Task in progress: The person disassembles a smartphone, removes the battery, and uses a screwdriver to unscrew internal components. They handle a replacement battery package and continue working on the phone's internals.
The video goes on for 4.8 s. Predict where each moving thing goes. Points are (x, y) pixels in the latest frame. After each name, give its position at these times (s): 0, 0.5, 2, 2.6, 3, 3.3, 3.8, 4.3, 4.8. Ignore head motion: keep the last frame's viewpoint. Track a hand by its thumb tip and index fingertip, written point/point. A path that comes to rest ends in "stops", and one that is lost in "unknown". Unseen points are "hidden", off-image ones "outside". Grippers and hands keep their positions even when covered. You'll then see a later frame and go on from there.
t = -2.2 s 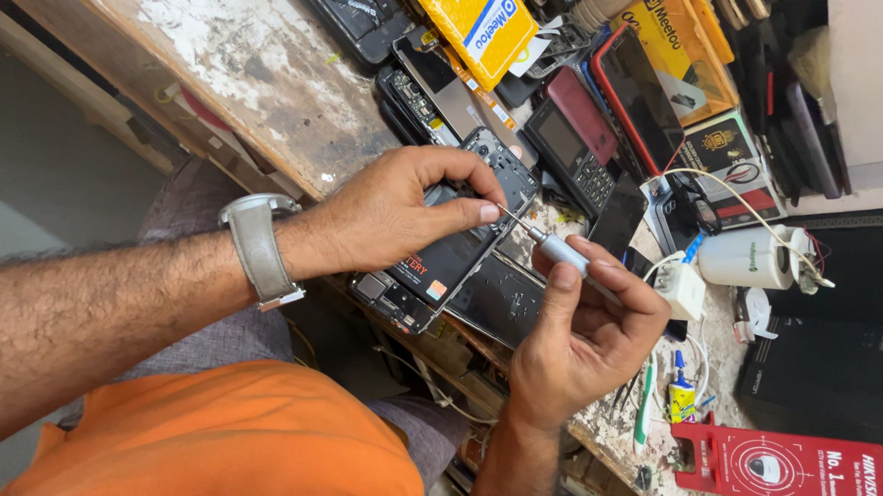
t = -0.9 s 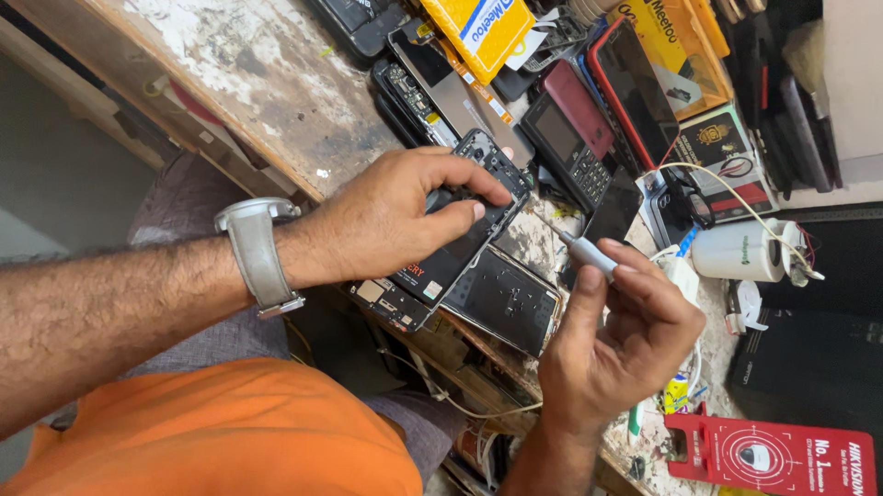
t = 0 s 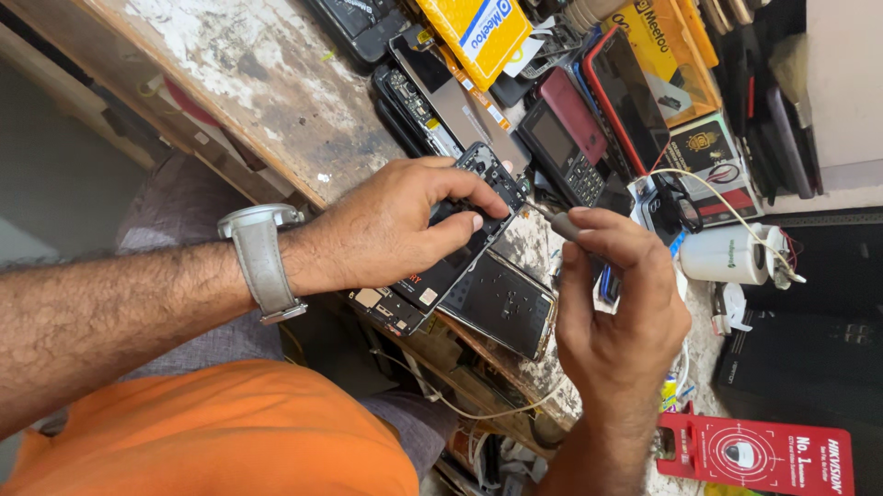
silver precision screwdriver: (568, 227) (564, 222) (621, 284) (605, 352) (571, 277) (561, 280) (554, 280) (553, 266) (507, 242)
left hand: (470, 225)/(491, 213) (474, 224)/(495, 214) (467, 211)/(491, 198) (480, 214)/(498, 200) (490, 236)/(502, 220) (490, 234)/(499, 222) (489, 230)/(494, 222) (480, 222)/(512, 124) (466, 224)/(492, 110)
right hand: (571, 240)/(597, 240) (566, 225)/(568, 201) (601, 268)/(631, 256) (594, 343)/(621, 334) (563, 281)/(605, 273) (549, 280)/(592, 271) (542, 281)/(575, 273) (538, 269)/(575, 263) (496, 244)/(520, 232)

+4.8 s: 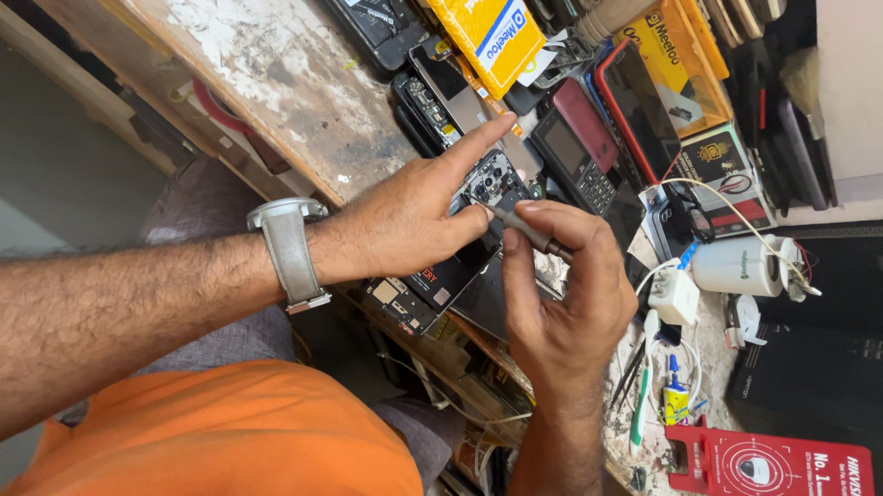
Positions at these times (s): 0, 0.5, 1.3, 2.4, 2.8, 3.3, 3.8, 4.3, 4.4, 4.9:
silver precision screwdriver: (523, 229) (514, 212) (511, 195) (631, 251) (598, 353) (577, 313) (590, 288) (568, 264) stops
left hand: (482, 215)/(507, 106) (487, 217)/(509, 107) (482, 209)/(501, 103) (479, 194)/(508, 107) (477, 189)/(513, 154) (482, 192)/(513, 166) (499, 213)/(508, 204) (502, 222)/(505, 213) stops
right hand: (512, 232)/(537, 218) (507, 216)/(522, 186) (508, 204)/(544, 207) (619, 247)/(638, 235) (594, 344)/(610, 339) (565, 306)/(579, 294) (584, 290)/(611, 280) (567, 269)/(596, 259) (566, 270)/(594, 260) (561, 271)/(589, 261)

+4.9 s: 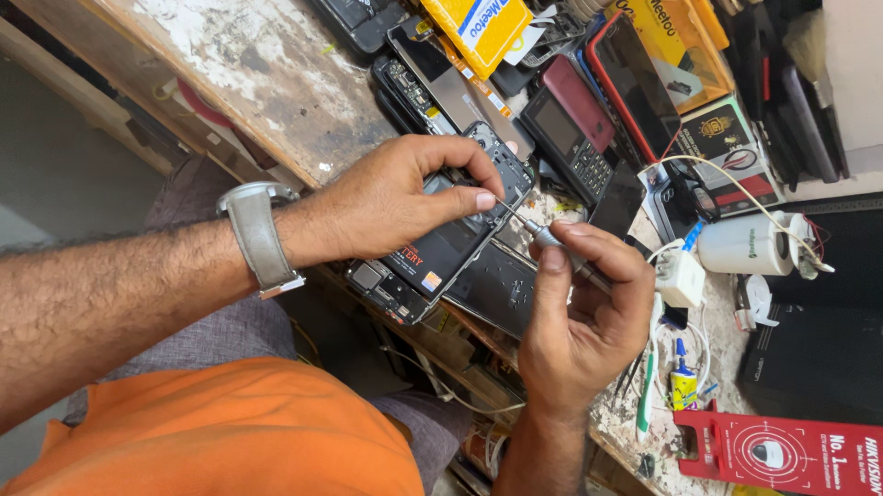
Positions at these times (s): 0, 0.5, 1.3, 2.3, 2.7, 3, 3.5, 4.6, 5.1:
silver precision screwdriver: (555, 245) (563, 247) (540, 246) (554, 257) (549, 254) (548, 256) (554, 248) (530, 220) (531, 227)
left hand: (490, 203)/(492, 198) (488, 203)/(500, 191) (469, 205)/(500, 183) (475, 192)/(503, 180) (474, 194)/(504, 181) (473, 194)/(502, 182) (473, 201)/(500, 186) (471, 194)/(499, 175) (466, 194)/(495, 177)
right hand: (552, 251)/(580, 238) (560, 255)/(590, 244) (538, 255)/(551, 246) (552, 269)/(574, 263) (545, 268)/(565, 263) (545, 271)/(565, 265) (549, 236)/(567, 233) (528, 227)/(546, 200) (520, 223)/(527, 185)

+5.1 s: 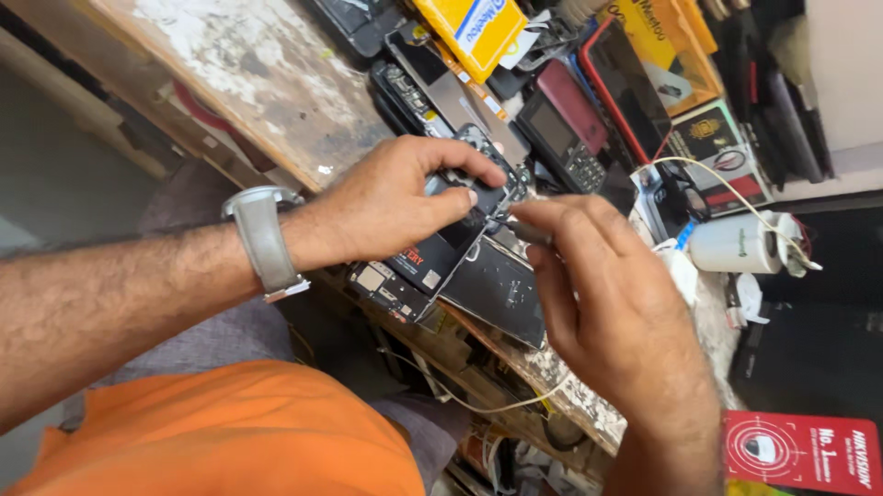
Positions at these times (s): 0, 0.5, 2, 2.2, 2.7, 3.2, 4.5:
opened smartphone with exposed battery: (439, 225) (432, 225) (401, 169) (400, 161) (392, 150) (438, 179) (501, 215)
silver precision screwdriver: (531, 233) (524, 221) hidden hidden hidden hidden (605, 314)
smartphone with green line on its lit screen: hidden hidden (810, 495) (782, 463) (772, 451) (743, 458) (743, 458)
left hand: (465, 200)/(493, 183) (465, 201)/(493, 184) (421, 155)/(437, 137) (418, 149)/(434, 131) (409, 138)/(425, 119) (464, 163)/(480, 136) (520, 201)/(548, 173)
right hand: (520, 228)/(526, 191) (514, 223)/(518, 197) outside outside outside outside (592, 313)/(637, 303)

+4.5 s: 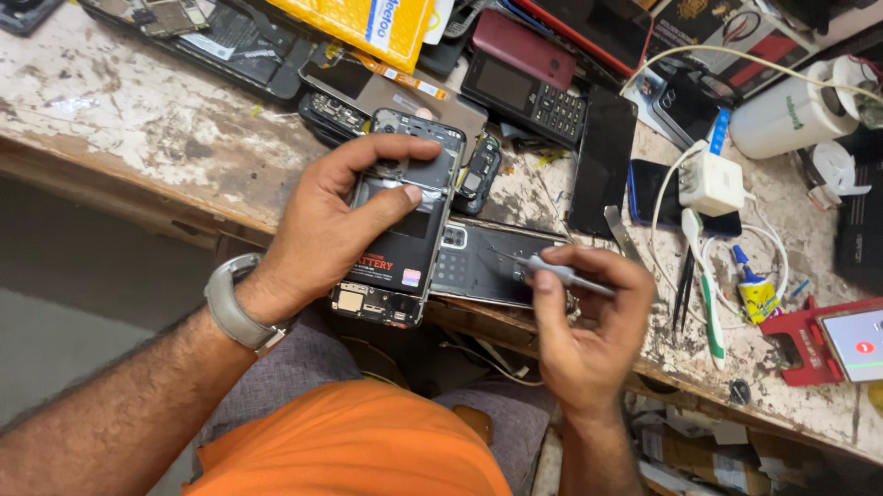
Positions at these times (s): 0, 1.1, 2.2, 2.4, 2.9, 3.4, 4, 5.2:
opened smartphone with exposed battery: (400, 218) (402, 234) (403, 235) (404, 236) (397, 193) (388, 177) (389, 174) (371, 126)
silver precision screwdriver: (555, 271) (517, 234) (515, 242) (514, 242) (562, 259) (529, 284) (536, 273) (533, 246)
left hand: (413, 196)/(432, 155) (427, 207)/(437, 199) (426, 205)/(436, 200) (427, 205)/(436, 203) (405, 182)/(419, 135) (397, 198)/(384, 103) (408, 212)/(381, 96) (417, 220)/(399, 89)
right hand: (544, 273)/(583, 249) (507, 242)/(556, 216) (500, 251)/(549, 224) (499, 253)/(549, 228) (549, 265)/(605, 254) (518, 292)/(548, 275) (530, 281)/(568, 267) (520, 254)/(559, 240)

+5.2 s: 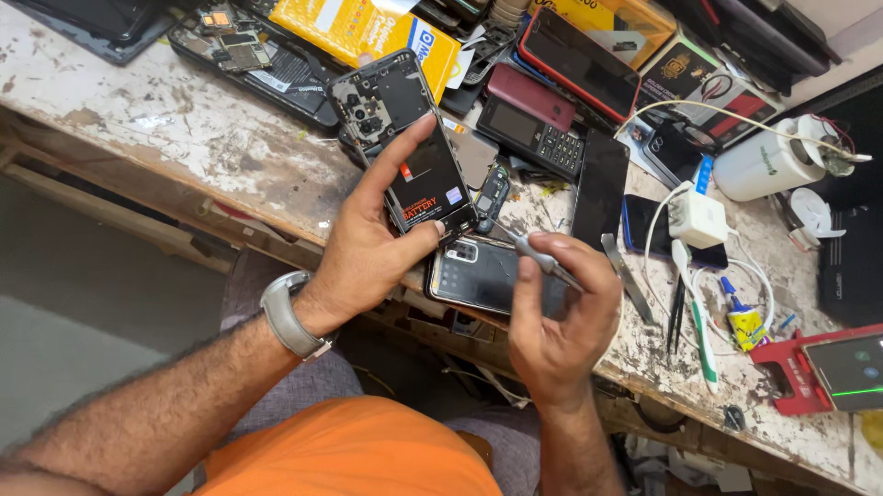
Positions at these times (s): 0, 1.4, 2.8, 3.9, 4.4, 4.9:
opened smartphone with exposed battery: (404, 149) (399, 157) (400, 157) (426, 213) (412, 359) (510, 188)
silver precision screwdriver: (537, 255) (513, 232) (498, 223) (561, 273) (584, 266) (614, 258)
left hand: (437, 230)/(430, 121) (431, 230)/(425, 126) (434, 230)/(427, 128) (449, 273)/(452, 253) (444, 361)/(444, 353) (529, 215)/(542, 202)
right hand: (525, 262)/(559, 248) (513, 242)/(539, 234) (490, 227)/(501, 210) (551, 306)/(568, 287) (507, 374)/(530, 359) (601, 271)/(647, 256)

